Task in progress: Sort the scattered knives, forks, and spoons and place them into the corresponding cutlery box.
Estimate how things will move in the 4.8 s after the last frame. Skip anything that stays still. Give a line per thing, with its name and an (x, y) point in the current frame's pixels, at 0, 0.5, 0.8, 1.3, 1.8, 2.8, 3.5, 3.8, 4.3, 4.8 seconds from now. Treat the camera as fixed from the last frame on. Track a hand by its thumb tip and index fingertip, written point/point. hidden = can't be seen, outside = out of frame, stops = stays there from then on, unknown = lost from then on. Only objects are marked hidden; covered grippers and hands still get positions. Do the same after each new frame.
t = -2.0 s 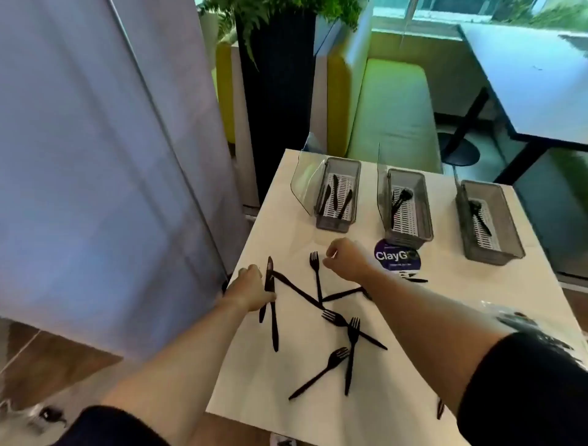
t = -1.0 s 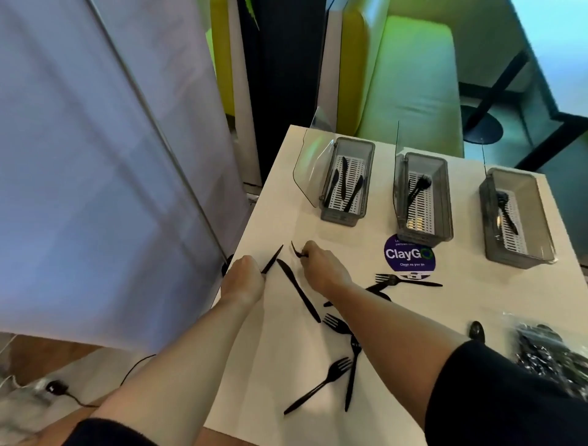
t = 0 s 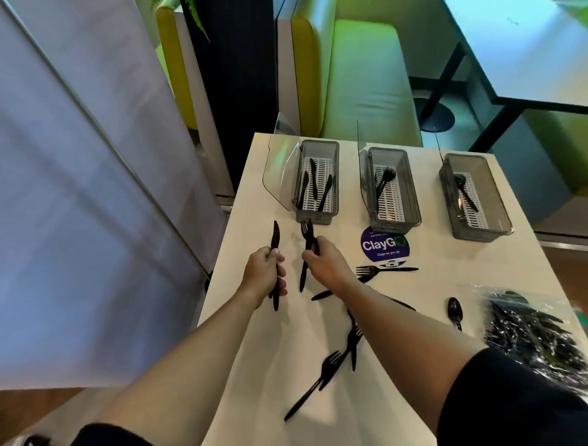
black plastic knife: (275, 259) (315, 265) (314, 264) (323, 270) (320, 274) (324, 281) (305, 295) (301, 295) (311, 300) (303, 316)
black plastic knife: (276, 274) (314, 277) hidden hidden hidden hidden hidden hidden hidden hidden
black plastic knife: (306, 259) (326, 259) (318, 258) (326, 280) (323, 284) hidden hidden hidden hidden hidden
black plastic fork: (314, 246) (325, 255) (321, 255) (331, 266) (329, 271) (337, 282) (312, 296) (309, 293) hidden hidden
black plastic fork: (387, 269) (387, 269) (387, 269) (387, 269) (392, 279) (346, 296) (317, 297) (314, 293) hidden hidden
black plastic fork: (354, 342) (354, 342) (354, 342) (354, 342) (354, 342) (354, 342) (354, 326) (367, 298) (389, 324) (374, 341)
black plastic fork: (342, 359) (342, 359) (342, 359) (342, 359) (342, 359) (342, 359) (342, 359) (342, 359) (342, 359) (372, 368)
black plastic spoon: (397, 303) (397, 303) (397, 303) (397, 303) (409, 282) (359, 308) (325, 306) hidden hidden hidden
left hand: (274, 250)/(282, 261) (334, 248)/(333, 263) (321, 247)/(328, 259) (331, 253)/(333, 274) (329, 257)/(332, 274) (346, 272)/(344, 280) (319, 294)/(320, 298) (316, 292)/(316, 300) (327, 293)/(324, 303) (324, 308)/(317, 320)
right hand: (305, 253)/(308, 255) (326, 260)/(321, 261) (332, 267)/(336, 266) (375, 297)/(383, 263) (395, 277)/(391, 273) (342, 299)/(339, 306) (355, 314)/(360, 313) (374, 287)/(373, 287) (357, 314)/(376, 325) (368, 338)/(370, 342)

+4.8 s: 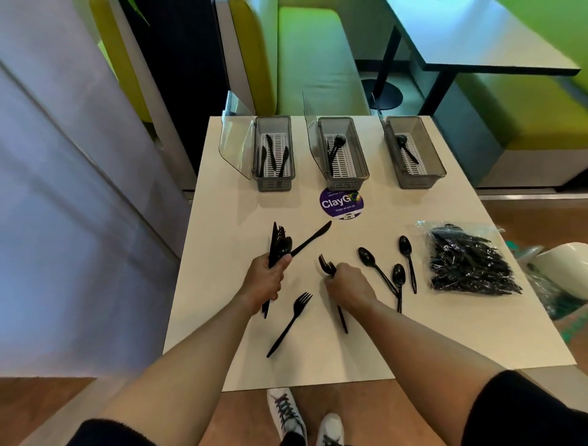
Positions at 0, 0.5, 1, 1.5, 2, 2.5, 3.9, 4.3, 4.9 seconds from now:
black plastic knife: (271, 265) (263, 300) (272, 289) (300, 256) hidden hidden hidden hidden hidden
black plastic knife: (311, 239) (311, 239) (311, 239) (311, 239) (311, 239) (311, 239) (311, 239) (311, 239) (318, 230)
black plastic fork: (338, 280) (330, 298) (318, 276) (310, 256) (332, 252) hidden hidden hidden hidden
black plastic fork: (336, 299) (334, 310) (321, 283) (312, 260) (336, 256) hidden hidden hidden hidden
black plastic fork: (290, 324) (290, 324) (310, 295) (310, 263) (335, 259) hidden hidden hidden hidden
black plastic spoon: (379, 269) (379, 269) (379, 269) (379, 269) (379, 269) (379, 269) (360, 247) (350, 240) (347, 232)
black plastic spoon: (400, 287) (400, 287) (400, 287) (400, 287) (400, 287) (400, 287) (365, 247) (354, 249) (351, 238)
black plastic spoon: (409, 262) (409, 262) (409, 262) (409, 262) (409, 262) (409, 262) (357, 247) (344, 240) (339, 232)
left hand: (289, 255)/(284, 267) (278, 288)/(276, 303) (283, 279)/(288, 284) (309, 247)/(317, 243) (344, 236)/(354, 240) (345, 231)/(347, 237) (312, 239)/(305, 246) (302, 239)/(295, 241) (305, 241)/(304, 241)
right hand: (332, 278)/(335, 281) (307, 285)/(316, 303) (311, 276)/(308, 277) (315, 253)/(307, 246) (340, 251)/(339, 234) (378, 245)/(379, 238) (355, 244)/(361, 228) (336, 227)/(339, 230) (334, 224)/(333, 227)

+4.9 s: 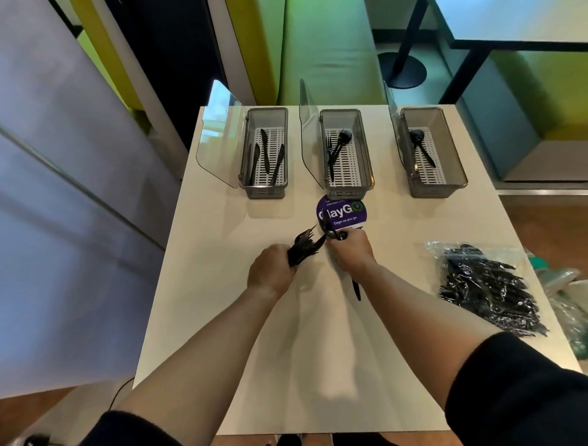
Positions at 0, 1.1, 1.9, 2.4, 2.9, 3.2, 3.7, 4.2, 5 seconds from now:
black plastic knife: (311, 250) (318, 276) (320, 270) (313, 280) hidden hidden hidden (288, 243) (286, 199)
black plastic spoon: (344, 252) (347, 269) (342, 249) (334, 249) (336, 249) (340, 247) (339, 238) (346, 205) (326, 200)
black plastic spoon: (346, 264) (354, 285) (341, 268) (317, 280) (326, 287) (327, 285) (315, 276) (298, 263) (319, 201)
black plastic spoon: (338, 246) (343, 262) (343, 237) (337, 240) (333, 241) (338, 240) (342, 235) (354, 211) (328, 205)
left hand: (295, 262)/(294, 262) (289, 281)/(291, 280) (322, 266)/(320, 266) (315, 252)/(329, 254) (325, 266)/(326, 266) (325, 263)/(325, 265) (317, 255)/(325, 254) (301, 241)/(302, 244) (299, 193)/(300, 198)
right hand: (330, 241)/(329, 245) (332, 269)/(335, 267) (334, 216)/(328, 228) (335, 225)/(323, 238) (318, 235)/(308, 237) (318, 234)/(302, 236) (327, 224)/(314, 234) (344, 195)/(337, 202) (308, 194)/(311, 205)

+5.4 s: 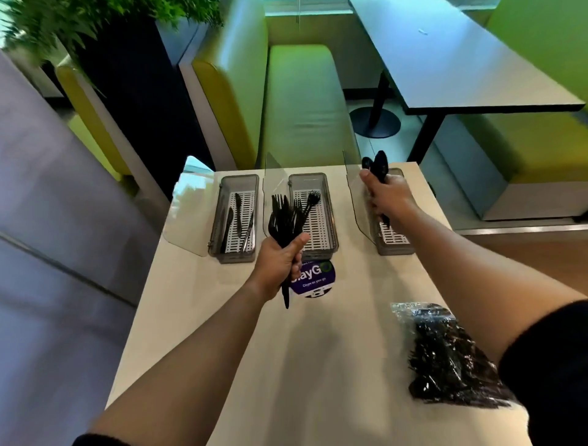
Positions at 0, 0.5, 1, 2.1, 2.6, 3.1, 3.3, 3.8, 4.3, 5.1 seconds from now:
black plastic knife: hidden hidden hidden hidden hidden hidden (269, 242) (292, 215) (306, 240) (314, 233)
black plastic knife: hidden hidden hidden hidden (313, 224) (302, 232) (302, 230) (325, 201) (307, 235) (313, 229)
black plastic spoon: (383, 184) (389, 207) (382, 209) (382, 209) hidden hidden hidden hidden hidden hidden
black plastic spoon: (378, 188) (385, 208) (380, 212) (380, 212) hidden hidden hidden hidden hidden hidden
black plastic spoon: (380, 187) (387, 209) (384, 212) (384, 212) hidden hidden hidden hidden hidden hidden
left hand: (308, 236)/(303, 246) (322, 237)/(323, 244) (320, 241)/(327, 244) (267, 245)/(278, 246) (273, 252)/(282, 260) (282, 261)/(281, 275) (281, 264)/(280, 279) (278, 275)/(276, 290) (278, 274)/(274, 288) (279, 269)/(273, 283)
right hand: (362, 169)/(369, 187) (384, 209)/(387, 212) (389, 194)/(385, 191) (274, 230)/(273, 236) (309, 198)/(303, 200) (274, 229)/(274, 231) (274, 224)/(275, 228) (310, 182)/(310, 183) (266, 230)/(278, 237) (285, 202)/(288, 213)

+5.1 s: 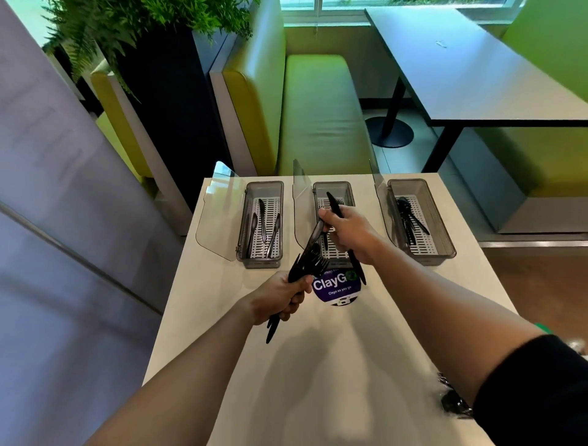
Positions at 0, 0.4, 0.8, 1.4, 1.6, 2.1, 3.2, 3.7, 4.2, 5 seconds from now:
black plastic knife: (311, 246) (311, 201) (280, 199) hidden hidden hidden hidden hidden hidden hidden
black plastic knife: (347, 241) (330, 205) (282, 197) hidden hidden hidden hidden hidden hidden hidden
black plastic knife: (347, 237) (335, 197) (283, 193) hidden hidden hidden hidden hidden hidden hidden
black plastic spoon: hidden hidden hidden hidden hidden (293, 232) (434, 229) (422, 219) stops
left hand: (313, 276)/(306, 289) (297, 274)/(292, 289) (261, 269)/(258, 288) (244, 262)/(260, 263) (255, 253)/(273, 254) (298, 239)/(312, 240) (363, 255)/(372, 261) (363, 250)/(372, 254) (345, 239)/(344, 255) (327, 234)/(339, 239)
right hand: (320, 210)/(322, 221) (332, 170)/(326, 178) (264, 177)/(265, 181) (255, 210)/(249, 210) (248, 205)/(246, 215) (305, 206)/(300, 205) (433, 219)/(425, 215) (379, 192)/(372, 195) (343, 207)/(328, 225) (342, 215)/(326, 219)

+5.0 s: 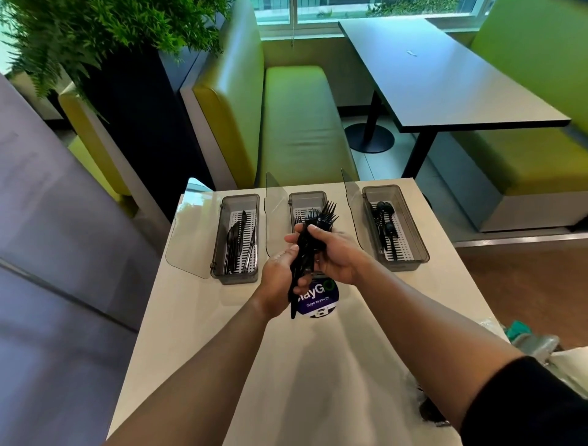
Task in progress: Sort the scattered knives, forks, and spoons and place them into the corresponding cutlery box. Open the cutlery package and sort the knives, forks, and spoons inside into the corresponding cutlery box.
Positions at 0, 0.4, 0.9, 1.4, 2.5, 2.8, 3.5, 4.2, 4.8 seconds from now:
black plastic knife: hidden hidden (289, 276) (284, 268) (235, 239) (238, 240) hidden hidden hidden
clear bag of black cutlery: (436, 400) (436, 400) (436, 400) (436, 400) (436, 400) (436, 400) (436, 400) (436, 400) (533, 410)
left hand: (297, 247)/(310, 251) (299, 249)/(311, 245) (298, 256)/(303, 251) (299, 240)/(305, 250) (237, 229)/(244, 227) (236, 238)/(236, 228) (257, 205)/(263, 214) (401, 331)/(390, 316) (420, 327)/(413, 327)
right hand: (311, 227)/(296, 232) (313, 226)/(300, 230) (334, 212)/(325, 212) (326, 198)/(324, 208) (308, 229)/(311, 221) (307, 236)/(309, 226) (343, 216)/(336, 213) (462, 330)/(455, 326) (450, 324)/(444, 300)

